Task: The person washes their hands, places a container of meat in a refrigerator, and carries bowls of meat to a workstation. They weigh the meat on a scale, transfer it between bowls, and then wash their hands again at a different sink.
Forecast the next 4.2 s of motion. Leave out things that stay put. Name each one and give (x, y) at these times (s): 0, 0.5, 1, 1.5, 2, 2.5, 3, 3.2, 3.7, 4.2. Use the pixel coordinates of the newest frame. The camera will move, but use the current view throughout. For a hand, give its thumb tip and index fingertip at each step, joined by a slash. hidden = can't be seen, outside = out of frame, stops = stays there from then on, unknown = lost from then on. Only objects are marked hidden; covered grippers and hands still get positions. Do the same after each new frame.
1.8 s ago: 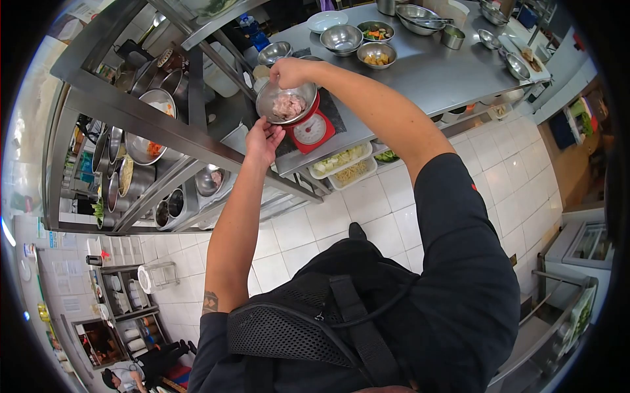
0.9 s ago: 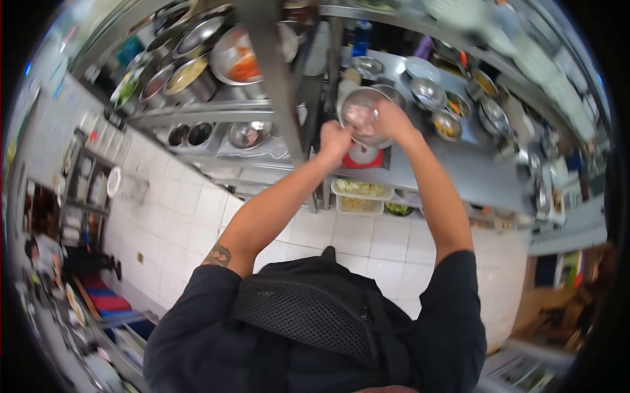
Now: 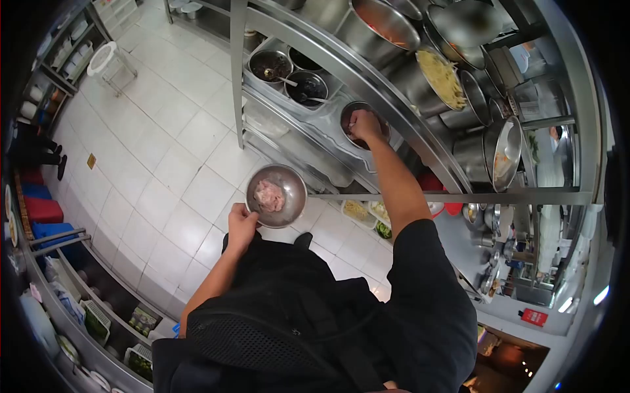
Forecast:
steel mixing bowl: (276, 196) (292, 178) (293, 174) (294, 169) (310, 166) (309, 179) stops
portion of raw meat: (270, 196) (284, 177) (285, 175) (286, 171) (301, 166) (299, 180) stops
small pieces of raw meat: (367, 129) (383, 129) (369, 128) (358, 138) (360, 138) (357, 136) (368, 123) (377, 124) (364, 134) (366, 128)
left hand: (256, 212)/(250, 214) (267, 190)/(260, 193) (269, 187)/(263, 188) (274, 182)/(267, 184) (289, 179)/(282, 183) (287, 193)/(280, 198) stops
right hand: (352, 125)/(353, 120) (399, 116)/(390, 113) (381, 118)/(376, 118) (385, 116)/(380, 111) (365, 135)/(368, 127) (361, 132)/(367, 127) (370, 123)/(370, 119) (373, 122)/(374, 119) (375, 122)/(373, 118) (368, 126)/(371, 120)

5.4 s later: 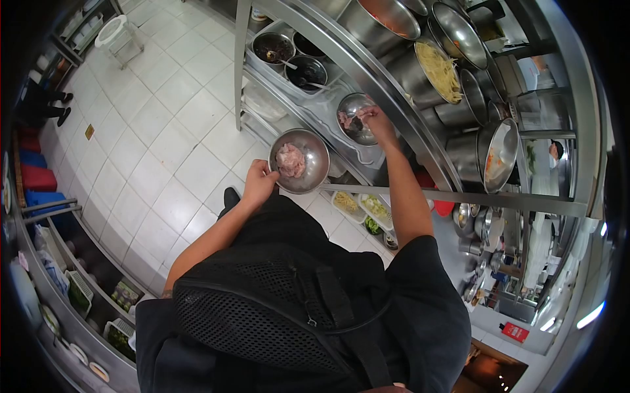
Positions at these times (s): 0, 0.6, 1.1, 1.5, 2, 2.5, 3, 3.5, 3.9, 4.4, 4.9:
steel mixing bowl: (299, 160) (291, 151) (251, 148) (247, 138) (248, 157) (255, 157) (259, 156) (257, 154) (260, 153) (261, 157) (246, 136)
portion of raw meat: (289, 160) (282, 152) (241, 162) (269, 99) (263, 97) (260, 91) (259, 93) (263, 94) (259, 98) (259, 93) (280, 96)
small pieces of raw meat: (355, 118) (314, 132) hidden hidden hidden hidden hidden hidden hidden hidden hidden
left hand: (277, 171)/(269, 175) (271, 163)/(264, 167) (236, 159)/(232, 166) (228, 147)/(226, 152) (231, 164)/(228, 168) (238, 164)/(234, 168) (241, 164)/(237, 168) (240, 162)/(237, 165) (242, 161)/(238, 164) (241, 165)/(242, 164) (235, 149)/(231, 153)
right hand: (362, 117)/(365, 97) (314, 138)/(321, 121) (239, 159)/(237, 149) (271, 92)/(267, 91) (253, 81)/(256, 79) (254, 96)/(259, 86) (252, 95)/(254, 87) (259, 95)/(260, 87) (253, 94)/(256, 85) (252, 90)/(255, 81) (277, 97)/(278, 90)

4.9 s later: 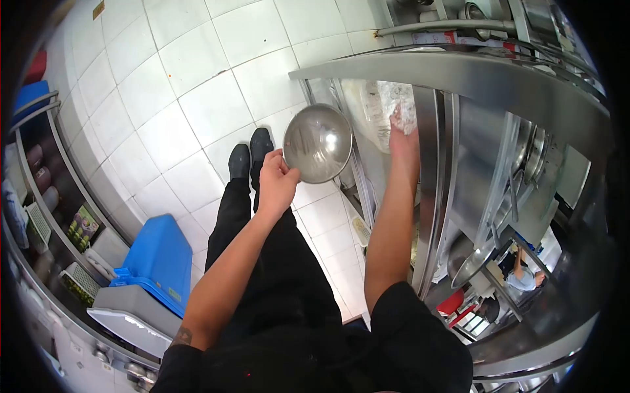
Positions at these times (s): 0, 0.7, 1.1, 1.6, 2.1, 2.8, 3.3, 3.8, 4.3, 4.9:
steel mixing bowl: (318, 143) (330, 203) (364, 297) (364, 338) (402, 322) (423, 325) stops
portion of raw meat: (404, 116) (347, 216) (373, 322) (374, 356) (413, 344) (422, 331) (418, 334) (417, 336) (425, 328) (421, 328)
small empty steel bowl: hidden hidden (475, 291) (475, 291) (475, 291) (474, 290) (412, 341) (212, 368) (193, 359) (193, 359)
left hand: (294, 170)/(286, 175) (326, 254)/(324, 250) (366, 330)/(366, 327) (369, 365)/(369, 362) (408, 344)/(406, 344) (472, 288)/(470, 284) (397, 344)/(398, 341) (223, 371)/(222, 367) (243, 359)/(237, 347) (428, 329)/(429, 323)
right hand: (398, 114)/(405, 104) (345, 227)/(360, 206) (370, 324)/(381, 318) (371, 357)/(378, 357) (410, 345)/(417, 343) (420, 332)/(425, 328) (416, 334)/(425, 331) (419, 335)/(422, 331) (427, 328)/(433, 327) (420, 329)/(426, 325)

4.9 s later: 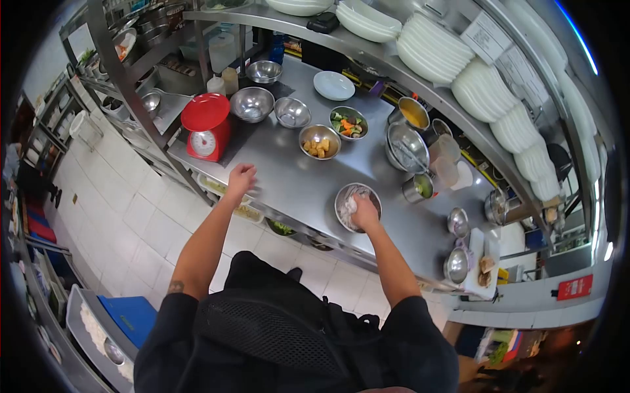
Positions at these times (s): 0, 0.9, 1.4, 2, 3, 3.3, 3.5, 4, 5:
steel mixing bowl: (357, 207) (357, 207) (357, 207) (357, 207) (357, 207) (357, 207) (357, 207) (402, 224) (402, 233)
portion of raw meat: (350, 206) (381, 209) (385, 205) (402, 217) (396, 214) (400, 219) (394, 221) (388, 226) (393, 230)
small empty steel bowl: (292, 112) (265, 169) (313, 252) (349, 301) (331, 243) hidden hidden hidden hidden
left hand: (255, 166)/(254, 164) (257, 186)/(258, 185) (304, 269)/(305, 268) (342, 310)/(343, 313) (338, 244)/(340, 244) (329, 239)/(331, 237) (328, 252)/(325, 251) (393, 235)/(391, 237) (392, 243)/(392, 245)
right hand: (353, 209)/(353, 195) (383, 215)/(381, 197) (387, 212)/(384, 195) (397, 227)/(393, 218) (399, 218)/(394, 207) (409, 222)/(400, 205) (396, 223)/(389, 212) (387, 227)/(388, 216) (393, 232)/(395, 223)

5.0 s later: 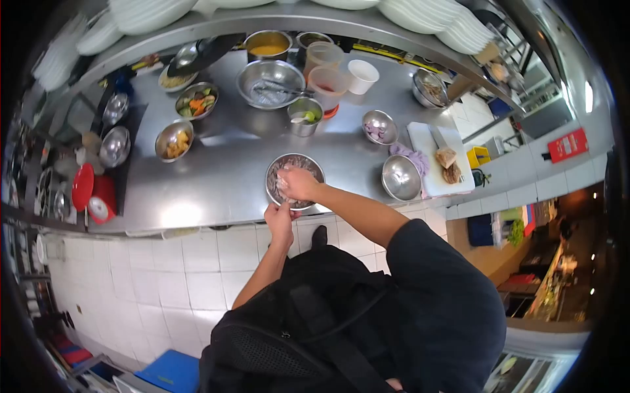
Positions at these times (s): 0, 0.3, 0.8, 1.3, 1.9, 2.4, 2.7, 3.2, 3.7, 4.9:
steel mixing bowl: (294, 182) (349, 162) (403, 99) (404, 90) (404, 90) hidden hidden hidden hidden hidden
portion of raw meat: (285, 183) (347, 165) (406, 103) (406, 93) (406, 93) hidden hidden hidden hidden hidden
left hand: (287, 199)/(287, 201) (335, 183)/(336, 181) (407, 107)/(405, 108) (421, 108)/(419, 110) (453, 295)/(456, 293) (422, 359)/(420, 358) outside outside outside outside
right hand: (284, 185)/(284, 174) (366, 152)/(370, 136) (490, 194)/(485, 190) (459, 254)/(455, 252) (401, 360)/(399, 356) outside outside outside outside outside

